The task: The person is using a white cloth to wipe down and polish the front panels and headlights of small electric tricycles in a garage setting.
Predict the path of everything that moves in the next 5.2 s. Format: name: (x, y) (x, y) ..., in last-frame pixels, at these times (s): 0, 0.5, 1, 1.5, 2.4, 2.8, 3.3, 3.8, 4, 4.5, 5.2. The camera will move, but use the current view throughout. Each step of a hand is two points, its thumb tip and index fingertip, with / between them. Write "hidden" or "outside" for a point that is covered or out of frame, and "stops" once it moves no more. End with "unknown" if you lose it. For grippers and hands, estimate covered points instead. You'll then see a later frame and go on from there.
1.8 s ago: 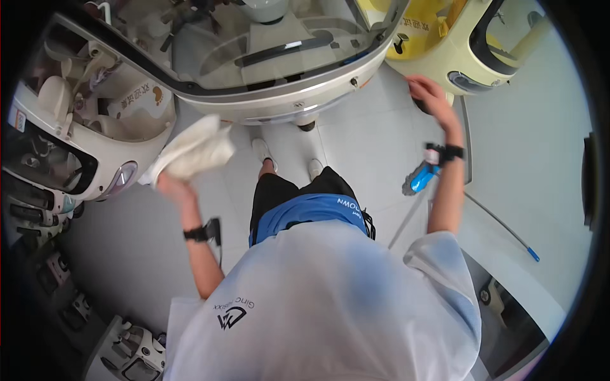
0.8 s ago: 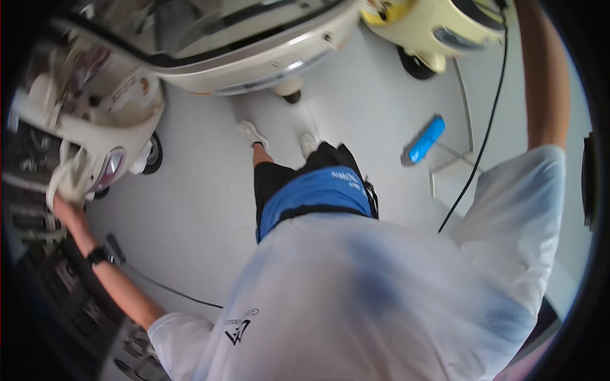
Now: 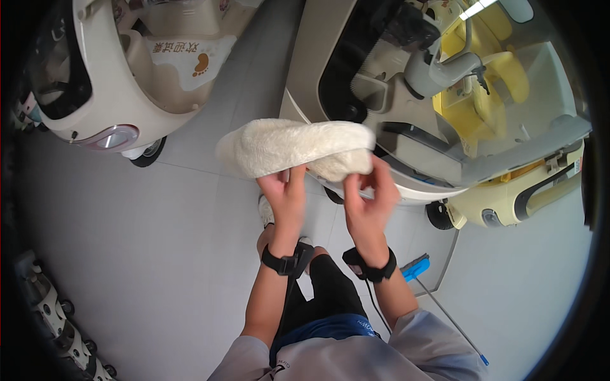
white cloth: (297, 148) (311, 112) (296, 151) (386, 182) (372, 181) (411, 187) (394, 176) (329, 136) (293, 119) (263, 98) (371, 162)
left hand: (296, 157)/(277, 137) (308, 137)/(293, 112) (310, 178)/(305, 159) (378, 189)/(389, 177) (369, 183)/(372, 173) (401, 199)/(414, 193) (382, 189)/(391, 178) (335, 153)/(330, 134) (310, 133)/(294, 109) (292, 134)/(271, 106) (371, 174)/(378, 161)
right hand: (346, 176)/(357, 156) (307, 163)/(315, 153) (296, 192)/(308, 183) (384, 194)/(402, 198) (366, 198)/(381, 193) (405, 201)/(419, 198) (387, 195)/(406, 188) (330, 164)/(346, 154) (297, 147)/(309, 134) (263, 112)/(264, 100) (371, 180)/(388, 175)

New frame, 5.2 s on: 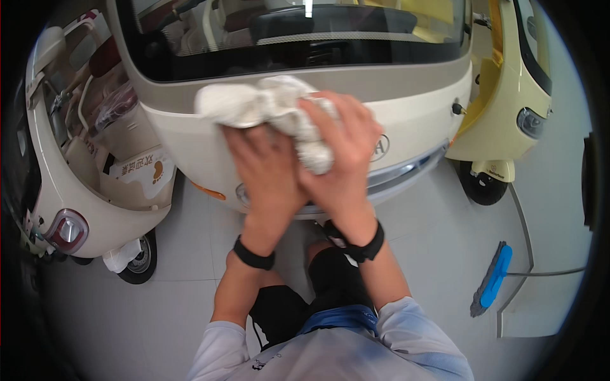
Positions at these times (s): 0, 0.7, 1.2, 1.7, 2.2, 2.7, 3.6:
white cloth: (272, 110) (248, 136) (406, 112) (406, 127) (393, 98) (410, 104) (331, 142)
left hand: (310, 145)/(278, 101) (286, 167)/(251, 139) (409, 144)/(415, 110) (404, 163)/(409, 133) (404, 149)/(400, 106) (413, 154)/(417, 115) (368, 181)/(352, 151)
right hand: (301, 143)/(303, 102) (263, 161)/(282, 118) (417, 140)/(443, 111) (418, 151)/(443, 122) (414, 117)/(427, 92) (440, 97)/(451, 80) (364, 133)/(370, 106)

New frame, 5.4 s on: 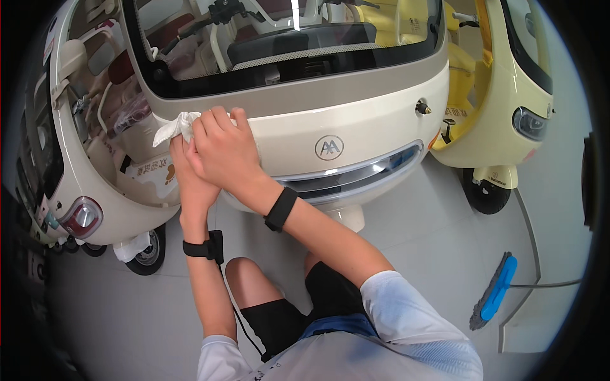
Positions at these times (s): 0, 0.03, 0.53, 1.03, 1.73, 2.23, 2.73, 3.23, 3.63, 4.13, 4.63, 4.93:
white cloth: (179, 127) (179, 127) (208, 123) (290, 102) (364, 108) (322, 138) (317, 167) (355, 199) (425, 186) (450, 108) (402, 94) (404, 89)
left hand: (224, 153)/(203, 127) (224, 154)/(203, 127) (261, 157)/(235, 122) (350, 142)/(341, 103) (369, 150)/(369, 106) (342, 174)/(326, 140) (330, 195)/(320, 162) (364, 217)/(358, 198) (415, 201)/(420, 182) (450, 134)/(444, 99) (420, 116)/(405, 87) (425, 112)/(407, 83)
right hand: (194, 143)/(203, 132) (195, 143)/(203, 133) (233, 140)/(240, 129) (345, 112)/(348, 101) (387, 122)/(398, 92) (350, 138)/(354, 101) (361, 176)/(363, 143) (382, 204)/(398, 184) (444, 180)/(461, 161) (457, 121)/(471, 97) (415, 112)/(411, 91) (417, 108)/(412, 88)

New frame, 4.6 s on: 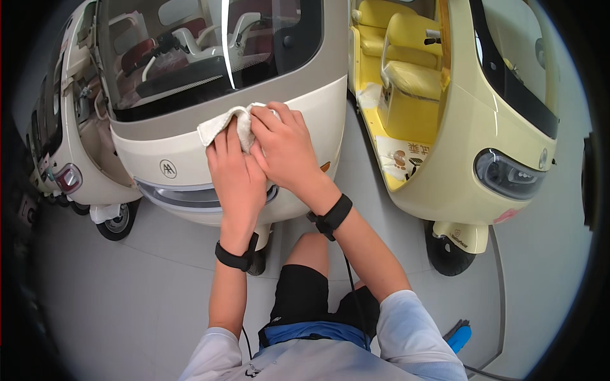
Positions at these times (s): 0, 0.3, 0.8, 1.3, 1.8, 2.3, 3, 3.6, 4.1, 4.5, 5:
white cloth: (232, 124) (233, 119) (265, 124) (271, 133) (329, 108) (316, 125) (343, 155) (315, 123) (317, 174) (302, 178) (301, 157)
left hand: (253, 147)/(236, 117) (261, 143)/(243, 112) (274, 147)/(257, 124) (293, 164)/(276, 142) (336, 151)/(330, 117) (328, 158)/(317, 130) (339, 180)/(341, 165) (310, 169)/(312, 133) (323, 194)/(327, 174) (308, 200)/(314, 180) (304, 186)/(312, 162)
right hand: (258, 142)/(252, 120) (260, 138)/(257, 116) (292, 125)/(287, 101) (284, 127)/(275, 107) (338, 101)/(338, 81) (324, 112)/(330, 85) (344, 142)/(351, 131) (314, 117)/(342, 86) (341, 158)/(335, 156) (331, 153)/(337, 146) (328, 146)/(338, 134)

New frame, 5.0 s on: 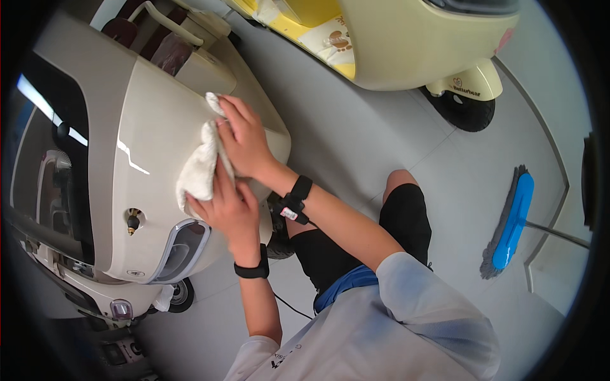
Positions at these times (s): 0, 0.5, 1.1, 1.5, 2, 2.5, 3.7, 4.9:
white cloth: (200, 165) (264, 157) (259, 170) (184, 162) (216, 183) (222, 185) (141, 142) (154, 144)
left hand: (233, 183)/(214, 157) (281, 171)/(276, 155) (275, 185)/(266, 166) (228, 166)/(193, 157) (247, 190)/(222, 178) (259, 181)/(240, 164) (185, 155)/(157, 133) (196, 165)/(167, 143)
right hand: (216, 125)/(216, 102) (269, 133)/(264, 130) (267, 142)/(263, 126) (197, 138)/(181, 103) (221, 163)/(219, 123) (230, 153)/(227, 116) (170, 141)/(140, 120) (174, 140)/(150, 121)

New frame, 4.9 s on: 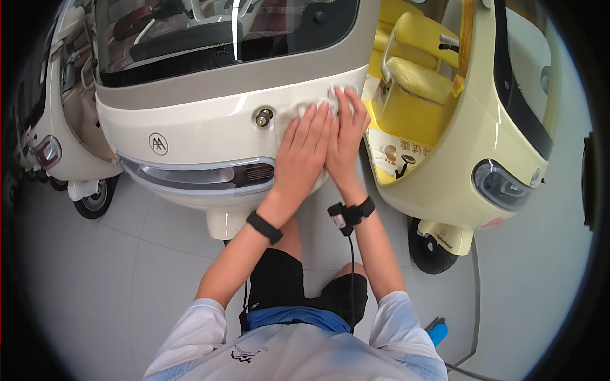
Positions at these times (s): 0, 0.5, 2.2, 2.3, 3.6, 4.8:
white cloth: (319, 103) (311, 122) (224, 163) (223, 163) (211, 174) (193, 194)
left hand: (320, 143)/(330, 115) (316, 164)/(319, 131) (208, 167)/(187, 134) (207, 170)/(186, 137) (209, 187)/(183, 153) (188, 189)/(160, 166)
right hand: (334, 119)/(339, 93) (324, 138)/(337, 109) (241, 169)/(245, 150) (242, 172)/(247, 152) (239, 177)/(261, 148) (208, 206)/(214, 188)

